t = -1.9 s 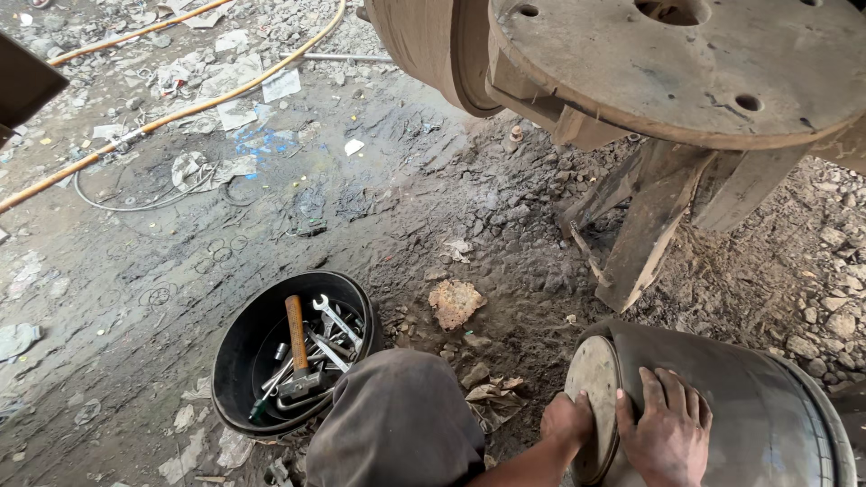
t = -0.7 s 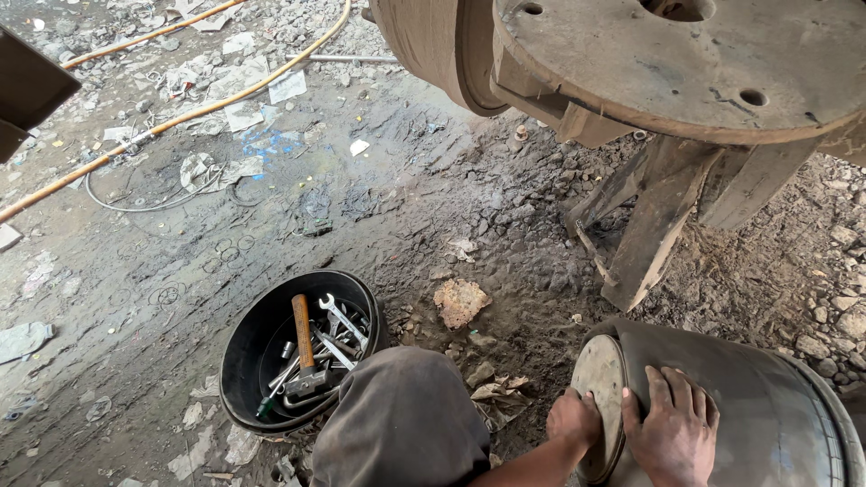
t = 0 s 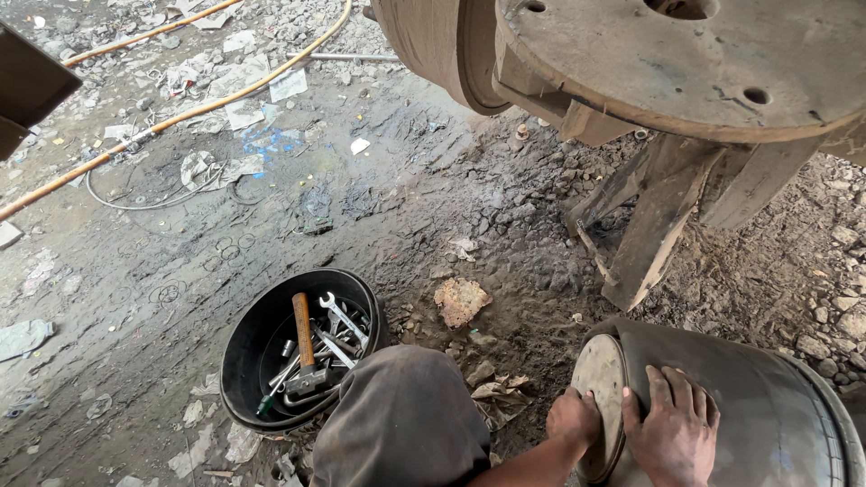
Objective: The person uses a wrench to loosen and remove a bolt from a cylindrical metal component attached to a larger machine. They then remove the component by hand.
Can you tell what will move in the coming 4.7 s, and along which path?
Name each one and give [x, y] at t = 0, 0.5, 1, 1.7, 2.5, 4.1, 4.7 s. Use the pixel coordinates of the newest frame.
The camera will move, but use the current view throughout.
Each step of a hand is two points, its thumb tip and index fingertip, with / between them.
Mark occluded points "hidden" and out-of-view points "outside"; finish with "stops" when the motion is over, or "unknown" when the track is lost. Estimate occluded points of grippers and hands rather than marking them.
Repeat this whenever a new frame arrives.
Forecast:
grey cylindrical air spring: [717, 409] [711, 413] [712, 418] [707, 403] [711, 402] [744, 428] [724, 421]
left hand: [589, 392]/[576, 399] [588, 392]/[577, 399] [588, 395]/[578, 405] [586, 397]/[575, 405] [590, 397]/[580, 406] [757, 385]/[752, 348] [589, 416]/[583, 403]
right hand: [628, 393]/[653, 368] [629, 393]/[654, 369] [632, 395]/[658, 368] [628, 396]/[651, 374] [630, 397]/[654, 373] outside/[833, 338] [716, 346]/[799, 321]

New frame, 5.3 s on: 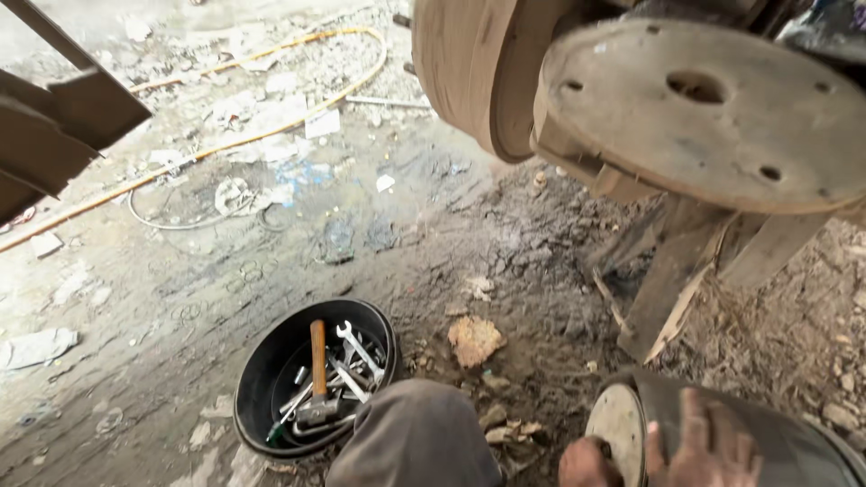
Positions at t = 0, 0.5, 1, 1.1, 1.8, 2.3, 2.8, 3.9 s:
grey cylindrical air spring: [717, 440] [710, 420] [712, 415] [711, 421] [704, 429] [712, 433] [717, 438] [716, 441]
right hand: [651, 432]/[687, 395] [646, 430]/[668, 397] [665, 414]/[702, 377] [653, 428]/[689, 391] [642, 441]/[662, 409] [644, 451]/[663, 417] stops

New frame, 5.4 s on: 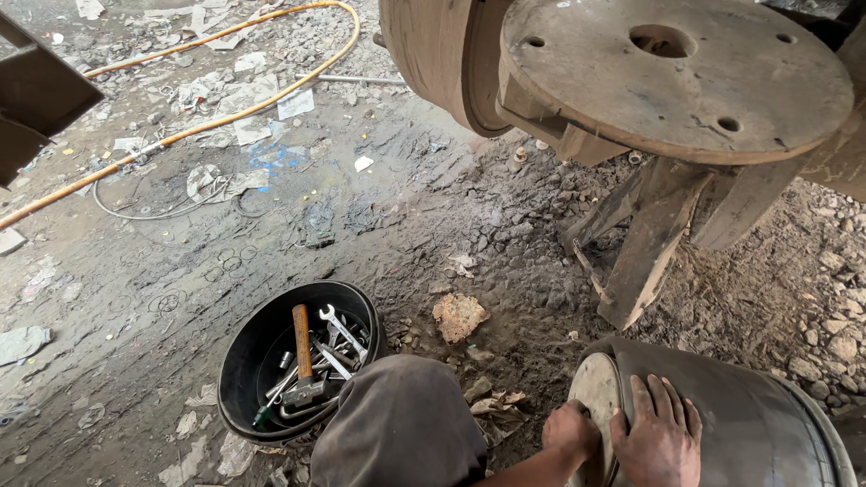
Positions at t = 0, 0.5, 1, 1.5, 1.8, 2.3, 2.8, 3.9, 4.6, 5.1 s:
grey cylindrical air spring: [704, 419] [731, 453] [755, 450] [700, 377] [789, 441] outside [693, 451] [694, 406] [762, 454] [762, 454]
steel wrench: hidden hidden hidden hidden hidden hidden hidden [448, 289] [722, 381] [654, 399]
left hand: [584, 421]/[580, 417] [600, 420]/[591, 404] [614, 413]/[619, 396] [652, 447]/[640, 432] [641, 445]/[627, 433] [624, 338]/[604, 327] [360, 347]/[358, 348] [455, 285]/[455, 285] [714, 422]/[693, 412] [618, 393]/[614, 412]
right hand: [618, 409]/[640, 374] [648, 410]/[668, 372] [676, 414]/[702, 377] [637, 373]/[641, 345] [663, 398]/[674, 368] outside/[742, 471] [695, 455]/[714, 428] [657, 406]/[680, 381] [720, 383]/[716, 358] [655, 384]/[667, 368]

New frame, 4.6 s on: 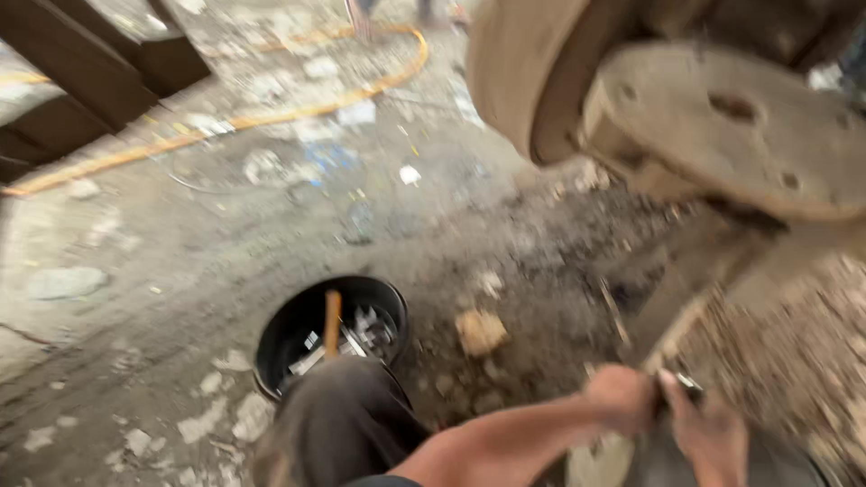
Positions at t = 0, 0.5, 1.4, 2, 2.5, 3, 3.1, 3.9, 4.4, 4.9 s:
grey cylindrical air spring: [690, 457] [690, 457] [699, 448] [708, 447] [716, 458] [717, 464] [717, 465] [732, 473] [711, 458] [719, 457]
steel wrench: [673, 384] [612, 391] [624, 420] [622, 420] [626, 435] hidden hidden hidden hidden hidden
left hand: [659, 417]/[643, 408] [581, 391]/[575, 409] [603, 415]/[603, 430] [598, 425]/[605, 438] [607, 435]/[611, 445] [603, 432]/[602, 443] [600, 432]/[599, 442] [589, 445]/[590, 454] [653, 431]/[655, 443] [652, 427]/[655, 443]
right hand: [671, 387]/[671, 365] [615, 377]/[628, 367] [631, 386]/[641, 388] [633, 381]/[652, 377] [639, 405]/[659, 419] [636, 405]/[651, 411] [635, 409]/[647, 412] [630, 434]/[638, 444] [609, 434]/[619, 431] [611, 429]/[625, 418]

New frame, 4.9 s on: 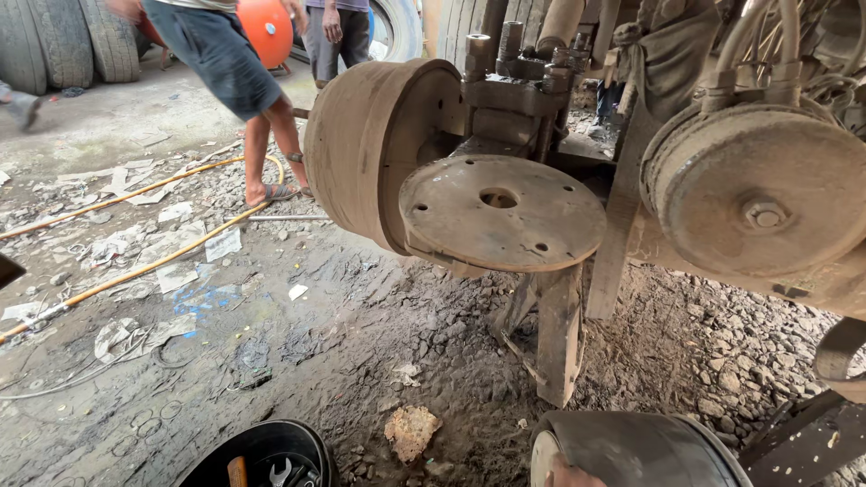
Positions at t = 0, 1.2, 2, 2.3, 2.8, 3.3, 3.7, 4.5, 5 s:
grey cylindrical air spring: [636, 455] [630, 469] [623, 467] [622, 472] [622, 476] [626, 478] [628, 475] stops
steel wrench: hidden hidden [546, 466] [540, 467] [546, 480] outside outside stops
left hand: [579, 449]/[588, 463] [548, 468]/outside [537, 461]/outside [537, 458]/[541, 484] [537, 468]/outside [546, 478]/outside outside outside outside
right hand: [549, 468]/[557, 450] [537, 469]/[554, 464] [528, 454]/[548, 466] [528, 447]/[543, 454] [534, 441]/[545, 445] [538, 438]/[549, 443] stops

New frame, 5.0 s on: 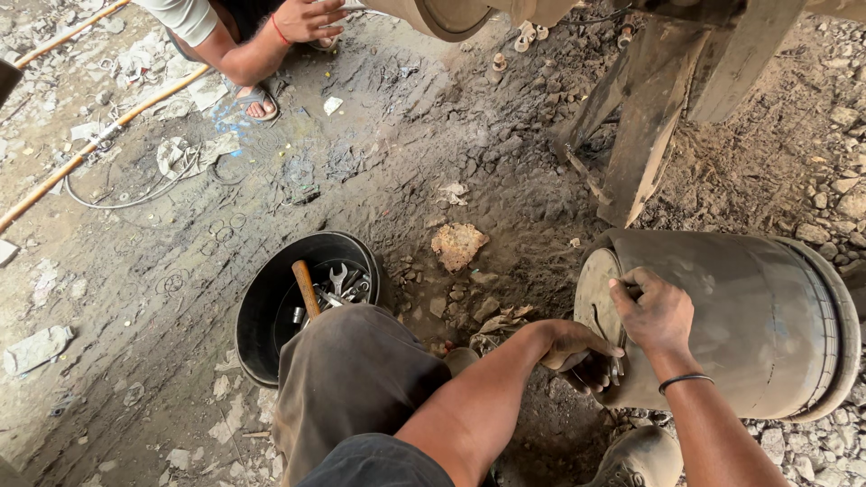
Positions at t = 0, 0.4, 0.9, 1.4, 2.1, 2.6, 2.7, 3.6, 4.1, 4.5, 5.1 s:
grey cylindrical air spring: [714, 325] [715, 322] [720, 319] [715, 317] [712, 311] [706, 309] [705, 315] [702, 312] [706, 307] stops
steel wrench: [608, 346] [607, 344] [612, 347] [599, 363] [582, 335] [582, 336] [580, 339] [584, 326] [579, 317] [583, 320] [587, 288]
left hand: [621, 353]/[614, 374] [621, 351]/[612, 373] [620, 356]/[612, 376] [607, 386]/[594, 391] [573, 346]/[565, 355] [579, 321]/[578, 338] [579, 321]/[586, 341] [575, 321]/[572, 338] [573, 309]/[571, 323] [575, 312]/[572, 323] [580, 262]/[570, 249]
right hand: [612, 282]/[622, 289] [611, 281]/[620, 286] [615, 279]/[627, 286] [615, 280]/[625, 286] [615, 283]/[623, 289] [621, 287]/[634, 268] [617, 297]/[634, 262] [623, 315]/[635, 266] stops

